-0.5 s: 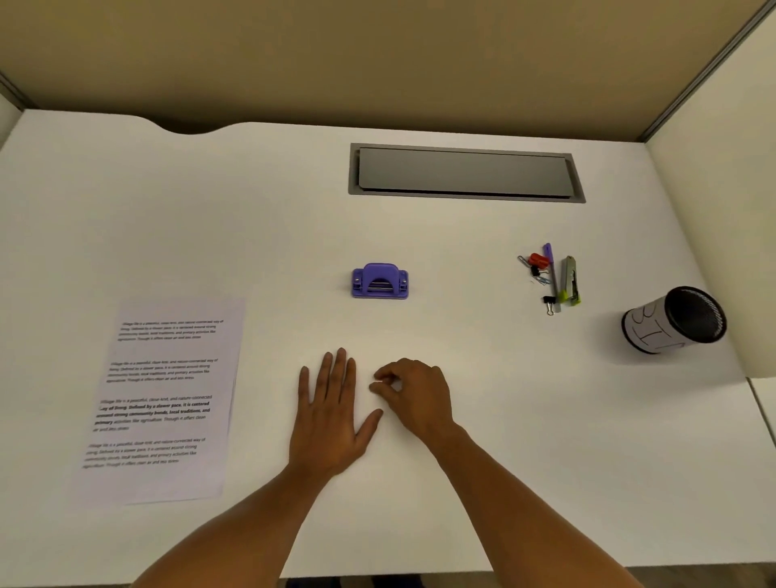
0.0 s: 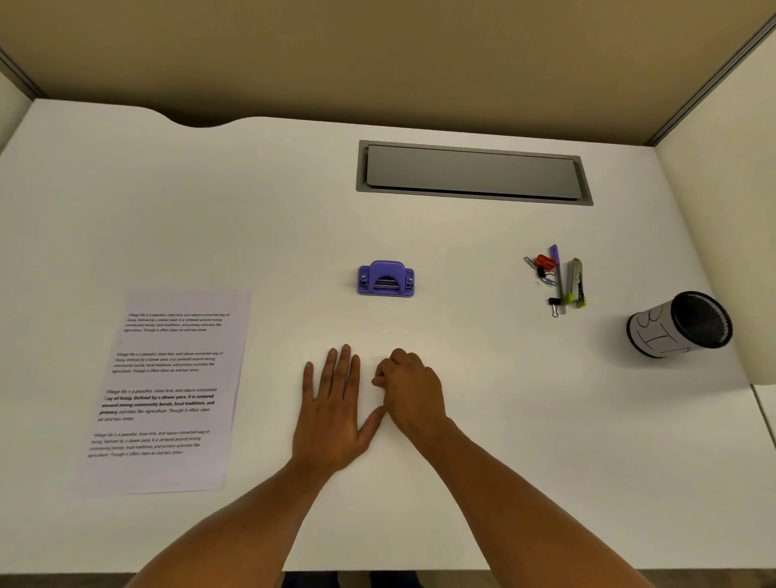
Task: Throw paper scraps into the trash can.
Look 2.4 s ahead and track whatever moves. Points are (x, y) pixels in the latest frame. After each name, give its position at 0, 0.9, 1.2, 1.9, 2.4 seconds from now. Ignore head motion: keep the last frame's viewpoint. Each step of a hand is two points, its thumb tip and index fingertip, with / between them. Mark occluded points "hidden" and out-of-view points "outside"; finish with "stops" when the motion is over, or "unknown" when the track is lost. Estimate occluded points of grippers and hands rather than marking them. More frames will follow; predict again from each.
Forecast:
right hand: (380, 375)/(381, 370) (715, 309)/(711, 312) (719, 323)/(719, 314) (508, 371)/(522, 347) (402, 444)/(423, 391)

